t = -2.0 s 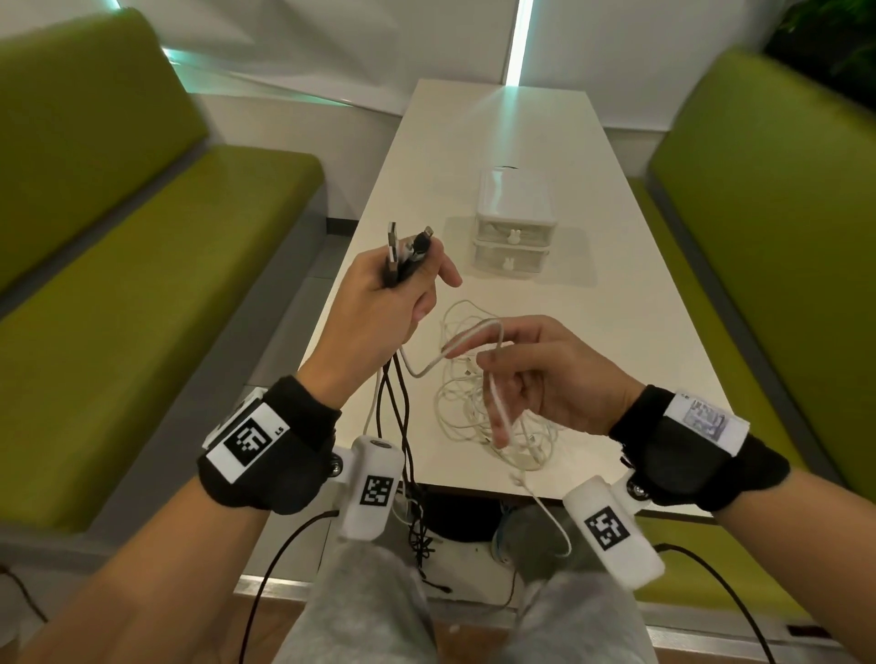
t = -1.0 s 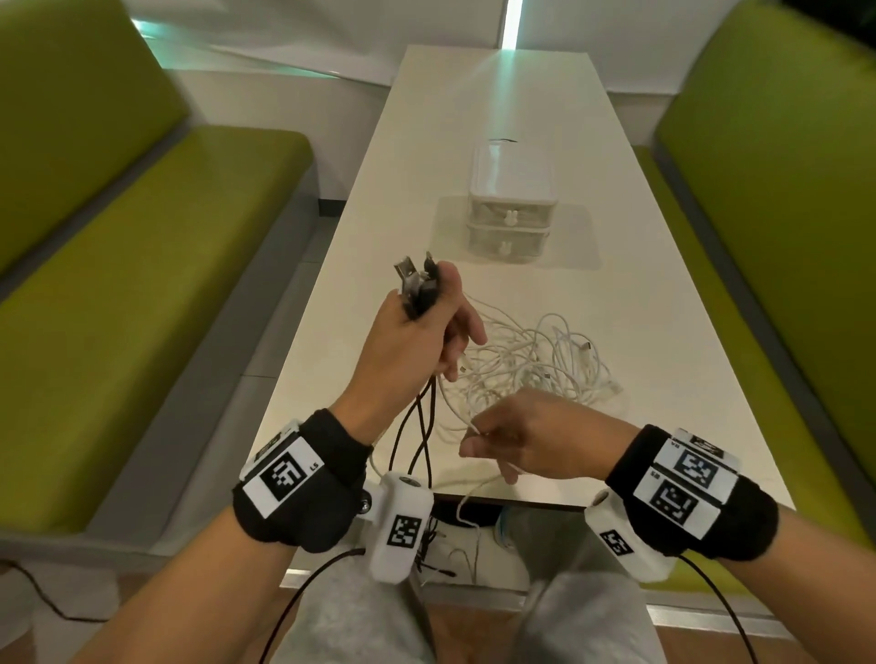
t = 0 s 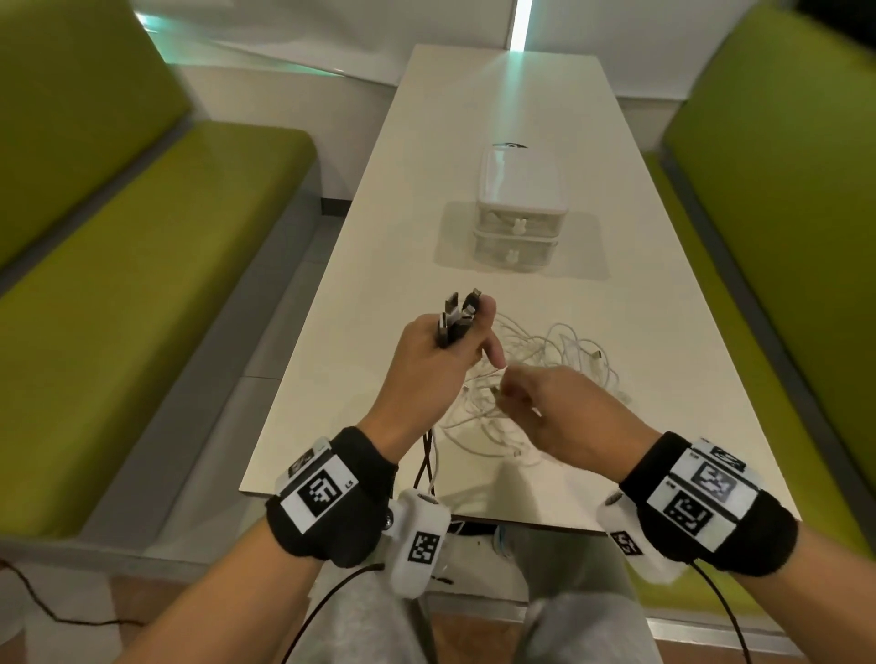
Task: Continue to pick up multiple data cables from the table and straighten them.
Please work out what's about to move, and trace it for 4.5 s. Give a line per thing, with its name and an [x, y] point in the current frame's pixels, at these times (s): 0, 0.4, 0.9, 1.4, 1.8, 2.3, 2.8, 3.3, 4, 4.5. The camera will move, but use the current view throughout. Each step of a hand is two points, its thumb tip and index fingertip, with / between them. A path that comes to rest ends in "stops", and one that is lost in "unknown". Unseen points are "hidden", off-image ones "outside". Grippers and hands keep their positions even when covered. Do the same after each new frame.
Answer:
bunch of black and white data cables: [457, 320] [486, 322] [466, 301] [471, 282] [373, 114] [531, 260] [391, 182] [499, 264] [486, 274] [436, 218]
tangle of white data cables: [541, 359] [519, 388] [524, 368] [535, 369] [563, 369] [560, 354] [581, 378] [593, 382] [560, 388] [559, 383]
left hand: [495, 295]/[500, 367] [522, 304]/[526, 353] [499, 277]/[524, 290] [508, 253]/[545, 271] [419, 68]/[471, 158] [535, 251]/[555, 250] [406, 167]/[423, 186] [496, 253]/[508, 260] [496, 250]/[519, 251] [468, 198]/[462, 239]
right hand: [496, 397]/[508, 404] [508, 312]/[485, 292] [500, 329]/[503, 274] [499, 300]/[484, 322] [506, 297]/[532, 342] [525, 272]/[526, 304] [528, 295]/[540, 331] [504, 288]/[509, 321] [501, 289]/[501, 322] [501, 277]/[500, 315]

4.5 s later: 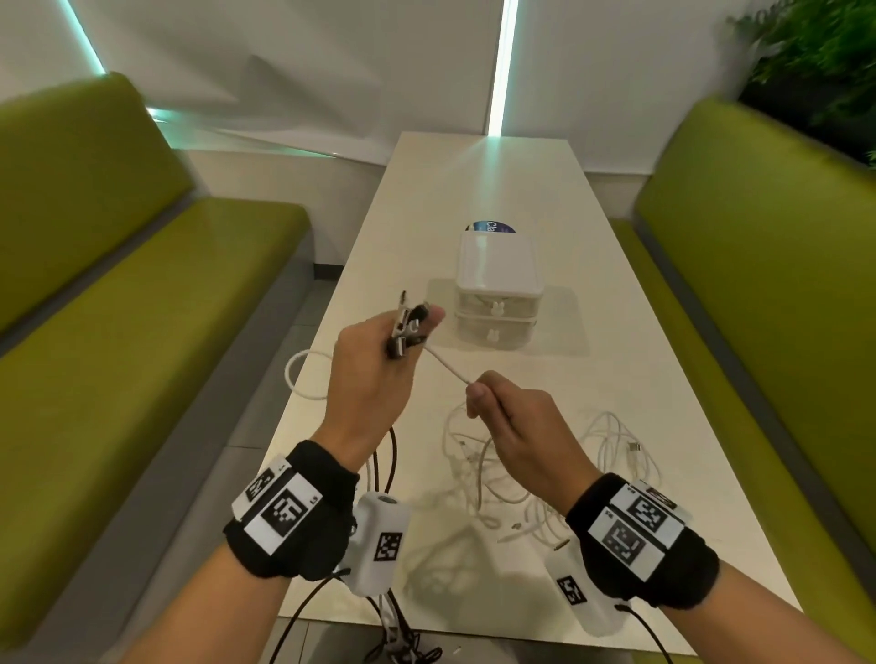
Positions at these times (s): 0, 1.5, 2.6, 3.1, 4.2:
bunch of black and white data cables: [407, 331] [386, 299] [444, 349] [417, 325] [398, 330]
tangle of white data cables: [534, 500] [559, 493] [569, 464] stops
left hand: [437, 314]/[433, 349] [416, 274]/[393, 334] [493, 334]/[498, 390] [450, 308]/[461, 352] [443, 297]/[470, 375]
right hand: [474, 381]/[475, 416] [483, 400]/[502, 446] [462, 473]/[428, 457] [466, 530]/[466, 555] [484, 453]/[482, 463]

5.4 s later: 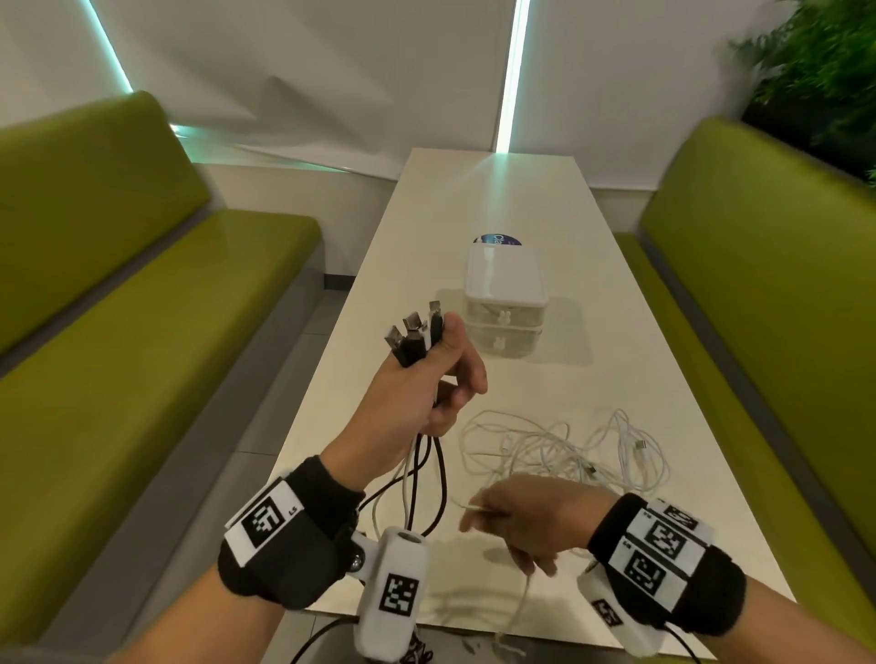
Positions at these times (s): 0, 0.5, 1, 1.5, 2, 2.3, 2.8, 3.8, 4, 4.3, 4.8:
bunch of black and white data cables: [415, 344] [431, 351] [445, 353] [440, 351] [431, 348] [475, 383] [400, 341] [341, 307] [385, 340] [482, 406] [405, 344]
tangle of white data cables: [561, 452] [561, 452] [562, 487] [564, 497] [560, 492] [553, 490] [548, 477] [563, 490] [551, 488] [545, 489] [549, 494]
left hand: [459, 316]/[478, 388] [475, 325]/[495, 393] [474, 330]/[500, 363] [468, 330]/[495, 368] [478, 333]/[472, 368] [489, 383]/[493, 394] [418, 325]/[433, 309] [353, 311]/[378, 303] [372, 344]/[393, 303] [476, 391]/[511, 359] [413, 357]/[444, 336]
right hand: [473, 516]/[463, 535] [506, 496]/[499, 493] [514, 363]/[498, 317] [486, 386]/[482, 345] [497, 396]/[515, 423] [499, 373]/[504, 402] [505, 375]/[514, 403] [499, 404]/[515, 445] [488, 387]/[497, 440] [481, 380]/[494, 439] [493, 389]/[486, 412]

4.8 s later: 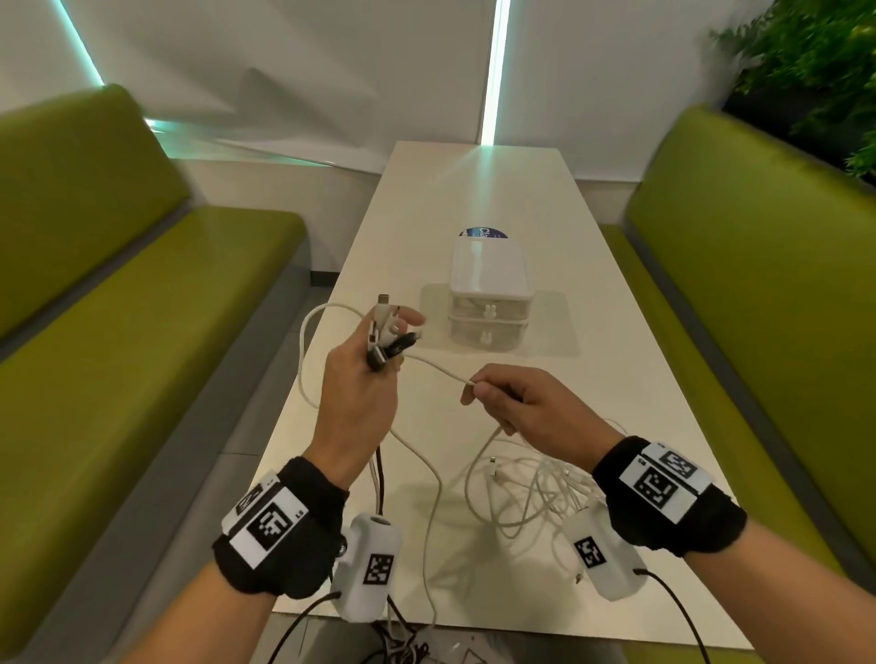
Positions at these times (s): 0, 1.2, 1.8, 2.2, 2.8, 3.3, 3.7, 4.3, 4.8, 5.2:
bunch of black and white data cables: [386, 341] [474, 389] [366, 319] [420, 366] [422, 367] [395, 356] [391, 352] [405, 355] [397, 348] [424, 348]
tangle of white data cables: [534, 490] [518, 459] [539, 477] [531, 487] [528, 512] [537, 559] [529, 591] stops
left hand: [395, 354]/[425, 332] [464, 379]/[496, 310] [353, 339]/[379, 335] [398, 368]/[433, 308] [397, 371]/[423, 344] [381, 365]/[413, 352] [374, 369]/[411, 347] [418, 355]/[449, 371] [432, 319]/[464, 357] [455, 326]/[482, 364]
right hand: [477, 385]/[471, 408] [485, 337]/[480, 353] [497, 382]/[499, 406] [492, 362]/[485, 380] [497, 370]/[484, 387] [489, 422]/[483, 436] [497, 610]/[493, 611] [394, 513]/[407, 460] [432, 511]/[420, 529] [426, 551]/[430, 554]

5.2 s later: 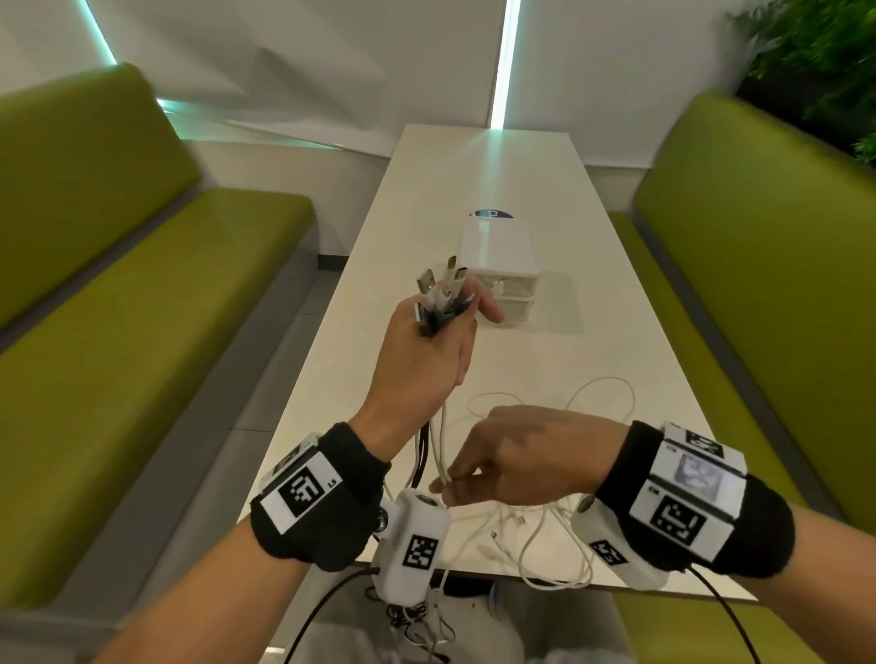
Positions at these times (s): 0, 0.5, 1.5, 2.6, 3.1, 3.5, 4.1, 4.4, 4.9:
bunch of black and white data cables: [441, 304] [427, 302] [442, 328] [456, 339] [449, 341] [475, 367] [471, 386] [478, 376] [432, 370]
tangle of white data cables: [541, 520] [541, 520] [555, 456] [510, 439] [509, 447] [510, 423] [511, 416] [524, 414] [523, 400]
left hand: [469, 285]/[493, 319] [458, 282]/[483, 317] [464, 312]/[486, 344] [459, 346]/[478, 359] [442, 353]/[467, 351] [481, 369]/[475, 373] [476, 389]/[456, 399] [505, 390]/[481, 385] [445, 366]/[423, 387]
right hand: [439, 491]/[441, 497] [460, 452]/[446, 458] [500, 567]/[519, 544] [474, 379]/[467, 354] [512, 400]/[489, 384] [516, 368]/[499, 367] [520, 416]/[508, 425] [507, 375]/[493, 386] [563, 363]/[563, 382]

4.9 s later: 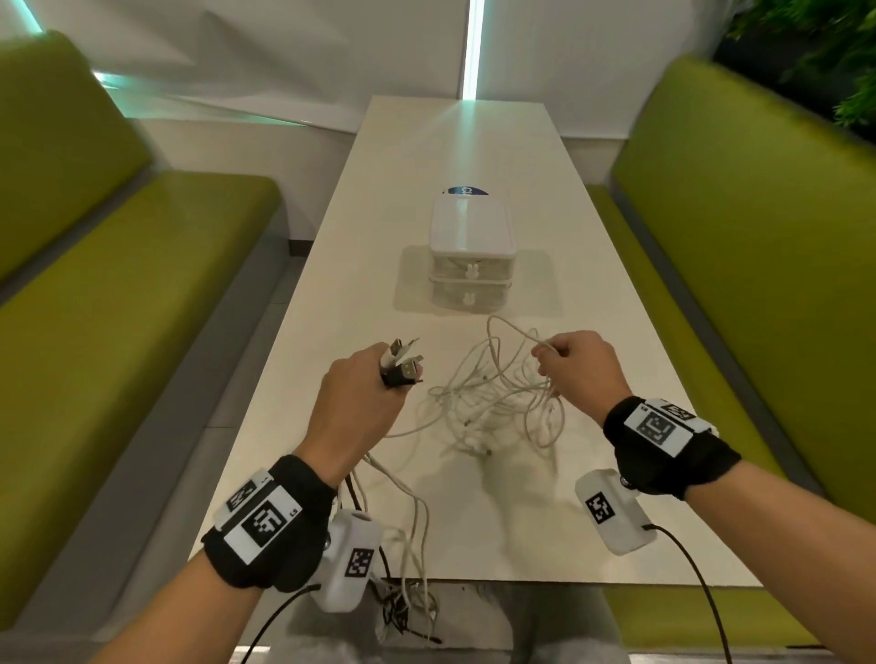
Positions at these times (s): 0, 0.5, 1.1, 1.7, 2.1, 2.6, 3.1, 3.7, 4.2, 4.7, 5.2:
bunch of black and white data cables: [400, 367] [402, 363] [407, 354] [411, 365] [351, 341] [441, 381] [345, 341] [369, 349] [412, 360] [309, 311] [455, 384]
tangle of white data cables: [500, 394] [485, 405] [481, 426] [494, 427] [496, 422] [508, 454] [504, 435] [506, 441] [493, 446] [508, 442] [508, 458]
left hand: [415, 362]/[391, 386] [421, 356]/[396, 384] [398, 378]/[434, 367] [400, 376]/[419, 396] [348, 345]/[368, 339] [425, 383]/[456, 329] [339, 352]/[365, 356] [364, 360]/[393, 315] [399, 361]/[411, 368] [326, 316]/[349, 326] [429, 385]/[474, 316]
right hand: [543, 351]/[543, 370] [451, 396]/[427, 387] [448, 351]/[447, 363] [458, 375]/[467, 396] [472, 366]/[498, 395] [459, 384]/[467, 399] [497, 369]/[521, 392] [483, 348]/[483, 356] [469, 373]/[485, 398] [505, 358]/[524, 378] [468, 361]/[469, 367]

